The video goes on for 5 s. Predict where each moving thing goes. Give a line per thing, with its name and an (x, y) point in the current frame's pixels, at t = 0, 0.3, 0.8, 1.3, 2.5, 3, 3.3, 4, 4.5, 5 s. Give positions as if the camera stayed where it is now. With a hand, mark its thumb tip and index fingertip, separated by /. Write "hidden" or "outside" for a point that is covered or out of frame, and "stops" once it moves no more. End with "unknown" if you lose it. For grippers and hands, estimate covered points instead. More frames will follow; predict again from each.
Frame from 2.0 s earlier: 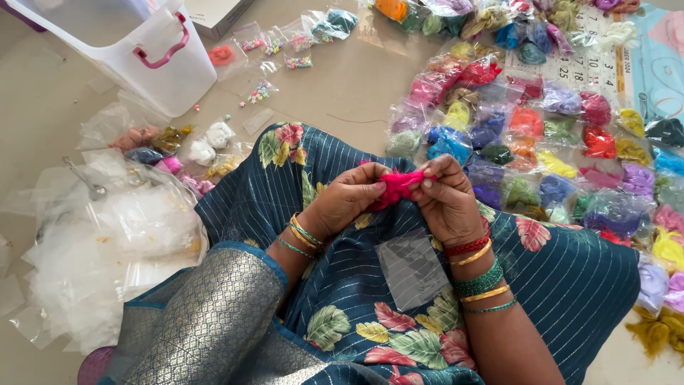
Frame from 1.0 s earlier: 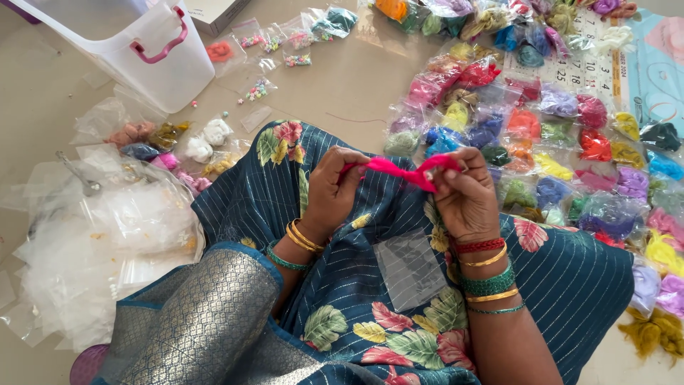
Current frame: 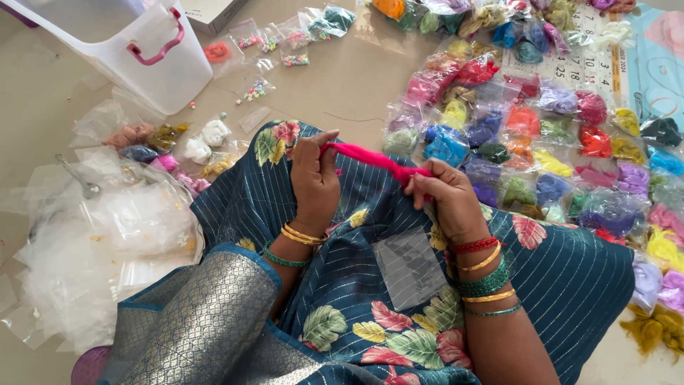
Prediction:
bright pink thread bundle: (383, 163) (384, 163) (383, 177) (387, 181) (390, 182) (405, 189) (401, 172) (379, 184) (386, 170) (412, 170)
left hand: (334, 146)/(336, 135) (335, 148)/(340, 142) (391, 188)/(393, 165) (375, 181)/(380, 172) (378, 176)/(379, 179) (396, 201)/(389, 194) (376, 175)/(370, 171) (376, 191)/(375, 177) (342, 159)/(340, 153) (340, 158)/(342, 152)
right hand: (419, 176)/(414, 180) (442, 169)/(433, 164) (419, 183)/(411, 172) (431, 171)/(423, 170) (424, 180)/(418, 185) (452, 176)/(457, 155) (443, 163)/(440, 156) (395, 185)/(383, 172) (450, 165)/(443, 151) (511, 178)/(521, 170)

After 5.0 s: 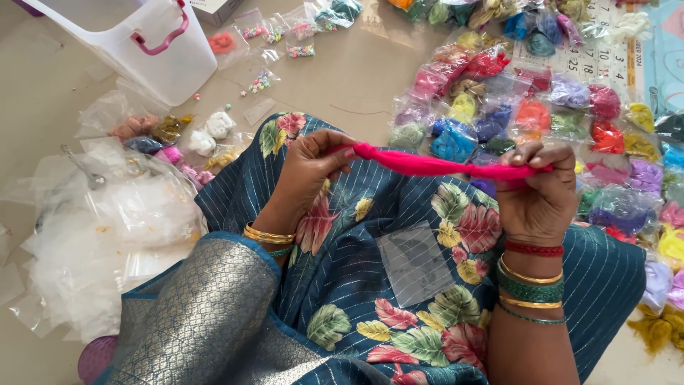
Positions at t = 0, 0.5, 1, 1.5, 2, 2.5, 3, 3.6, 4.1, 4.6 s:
bright pink thread bundle: (425, 166) (377, 180) (423, 179) (416, 175) (417, 172) (417, 175) (418, 179) (419, 171) (416, 176) (408, 191)
left hand: (351, 151)/(352, 144) (363, 166)/(364, 112) (411, 192)/(418, 170) (410, 180)/(410, 173) (411, 179)/(409, 171) (414, 171)/(415, 171) (413, 178)/(413, 174) (413, 167)/(411, 166) (408, 169)/(409, 164) (401, 174)/(406, 169)
right hand: (529, 177)/(540, 169) (441, 192)/(443, 179) (470, 164)/(473, 141) (446, 169)/(454, 146) (427, 180)/(426, 171) (430, 178)/(432, 171) (427, 176)/(429, 172) (428, 179)/(430, 168) (436, 190)/(419, 184) (433, 203)/(422, 208)

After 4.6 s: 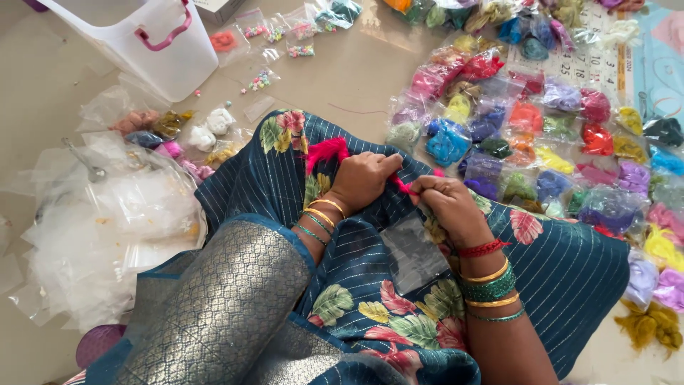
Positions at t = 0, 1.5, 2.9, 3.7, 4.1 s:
bright pink thread bundle: (400, 184) (424, 189) (411, 157) (402, 207) (413, 184)
left hand: (392, 168)/(397, 163) (416, 193)/(418, 184) (395, 150)/(397, 150) (413, 198)/(438, 198) (402, 184)/(415, 174)
right hand: (423, 195)/(413, 200) (442, 194)/(436, 181) (434, 178)/(437, 162) (415, 196)/(424, 150) (461, 177)/(455, 165)

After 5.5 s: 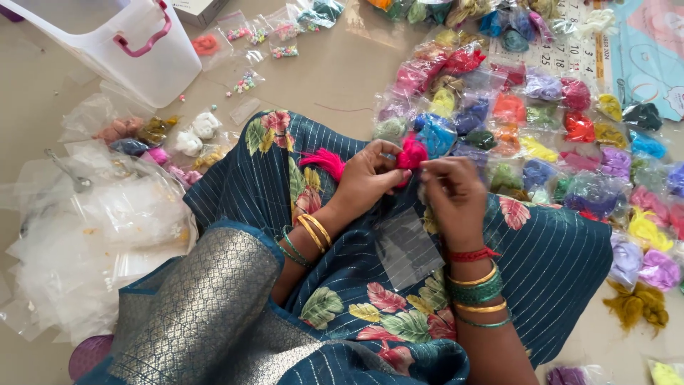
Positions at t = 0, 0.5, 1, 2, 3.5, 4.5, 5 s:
bright pink thread bundle: (407, 160) (405, 166) (407, 170) (405, 171) (398, 171) (400, 169) (400, 178)
left hand: (406, 173)/(403, 155) (399, 174)/(404, 160) (399, 169)/(407, 162) (398, 183)/(401, 175) (399, 173)/(400, 172) (392, 161)/(395, 161) (395, 162)/(398, 154)
right hand: (425, 176)/(426, 165) (409, 179)/(414, 160) (416, 177)/(420, 170) (412, 187)/(414, 176) (407, 180)/(408, 168) (425, 172)/(424, 167) (426, 191)/(421, 179)

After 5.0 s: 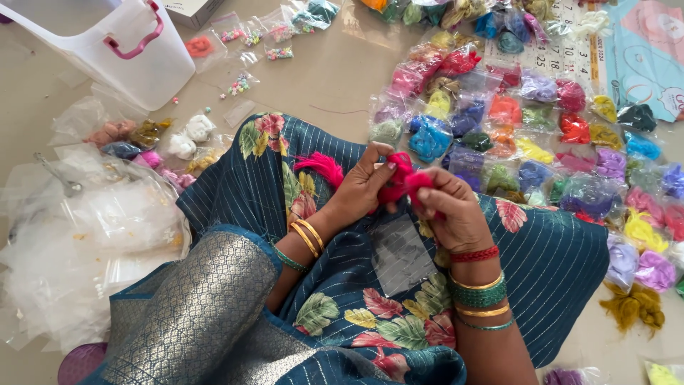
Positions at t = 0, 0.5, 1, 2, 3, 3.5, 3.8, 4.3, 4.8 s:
bright pink thread bundle: (398, 180) (393, 177) (398, 178) (409, 180) (400, 180) (407, 186) (407, 188) (404, 197) (401, 180)
left hand: (393, 164)/(396, 156) (385, 163)/(386, 157) (385, 184)/(383, 152) (395, 182)/(387, 173) (388, 164)/(393, 161) (399, 174)/(395, 166) (391, 173)/(394, 162) (390, 187)/(398, 178) (388, 159)/(391, 163)
right hand: (425, 193)/(419, 181) (418, 201)/(404, 190) (434, 189)/(437, 175) (456, 188)/(466, 153) (437, 189)/(463, 125) (455, 179)/(461, 144) (446, 178)/(441, 147) (421, 190)/(414, 185) (457, 179)/(462, 148)

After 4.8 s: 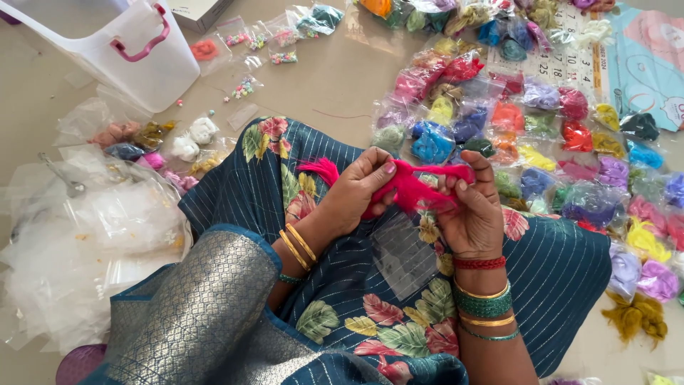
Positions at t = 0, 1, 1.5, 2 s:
bright pink thread bundle: (404, 185) (411, 184) (397, 191) (372, 197)
left hand: (392, 164)/(395, 168) (388, 191)/(390, 163) (337, 155)/(336, 153) (338, 141)/(343, 130)
right hand: (460, 185)/(466, 154) (451, 189)/(457, 174) (479, 229)/(473, 201) (565, 319)/(584, 306)

